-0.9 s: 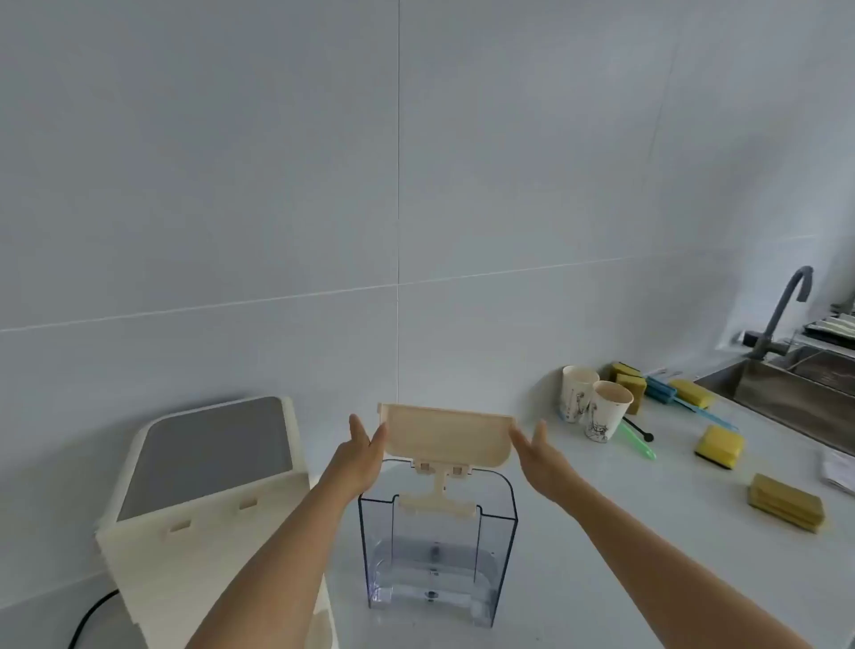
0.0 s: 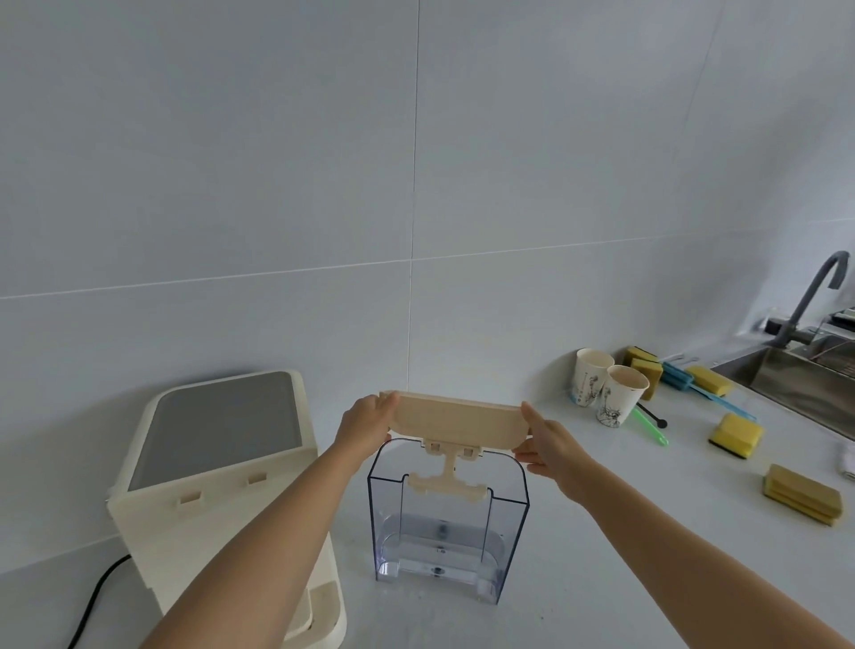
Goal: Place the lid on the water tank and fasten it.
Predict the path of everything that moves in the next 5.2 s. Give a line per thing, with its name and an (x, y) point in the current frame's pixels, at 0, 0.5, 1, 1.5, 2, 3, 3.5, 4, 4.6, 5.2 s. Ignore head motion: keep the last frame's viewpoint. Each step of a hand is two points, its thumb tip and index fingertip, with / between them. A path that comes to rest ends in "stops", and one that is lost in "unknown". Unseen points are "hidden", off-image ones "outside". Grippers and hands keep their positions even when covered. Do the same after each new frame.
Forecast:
cream plastic tank lid: (457, 422) (452, 448) (450, 466) (449, 468) (448, 468) (448, 485) (452, 478) (454, 484) (451, 478) (465, 484)
clear plastic water tank: (445, 522) (445, 522) (445, 522) (445, 522) (447, 534) (445, 572) (446, 572) (446, 576) (451, 553) (465, 563)
left hand: (392, 394)/(391, 415) (380, 433)/(386, 430) (376, 464)/(384, 452) (393, 456)/(366, 478) (404, 460)/(372, 477) (450, 442)/(433, 435) (487, 507)/(425, 469) (489, 527)/(434, 475) (436, 525)/(421, 462) (416, 512)/(415, 460)
right hand: (521, 403)/(508, 433) (517, 453)/(518, 439) (521, 485)/(521, 460) (508, 454)/(502, 468) (493, 459)/(497, 475) (459, 494)/(472, 516) (432, 431)/(439, 412) (424, 438)/(421, 423) (481, 443)/(482, 432) (512, 468)/(509, 453)

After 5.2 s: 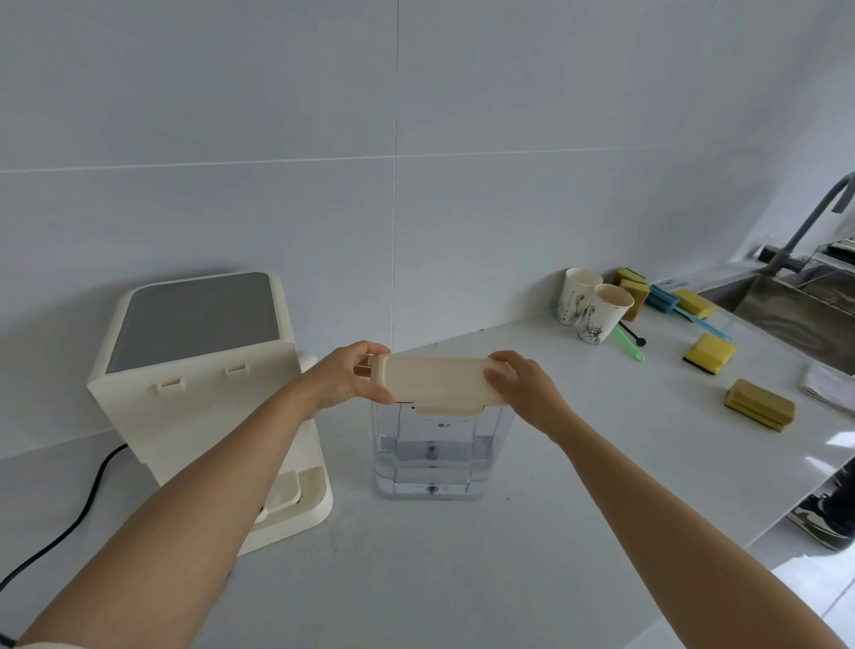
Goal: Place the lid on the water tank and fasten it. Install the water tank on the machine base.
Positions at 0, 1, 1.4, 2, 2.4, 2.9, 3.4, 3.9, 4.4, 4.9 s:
cream plastic tank lid: (442, 381) (445, 382) (437, 375) (345, 322) (227, 316) (203, 334) (216, 363) (221, 385) stops
clear plastic water tank: (437, 444) (438, 445) (434, 440) (350, 410) (241, 414) (216, 427) (222, 447) (227, 463) stops
left hand: (394, 404)/(394, 359) (416, 452)/(392, 401) (408, 448)/(389, 396) (309, 429)/(304, 382) (188, 456)/(181, 398) (156, 468)/(153, 412) (166, 480)/(158, 429) (175, 494)/(158, 443) (178, 498)/(141, 471) (180, 498)/(175, 450)
right hand: (488, 367)/(487, 355) (461, 455)/(489, 401) (459, 448)/(483, 392) (384, 413)/(406, 355) (284, 411)/(290, 349) (250, 425)/(264, 350) (252, 450)/(271, 376) (258, 462)/(275, 395) (259, 465)/(278, 393) (259, 468)/(283, 397)

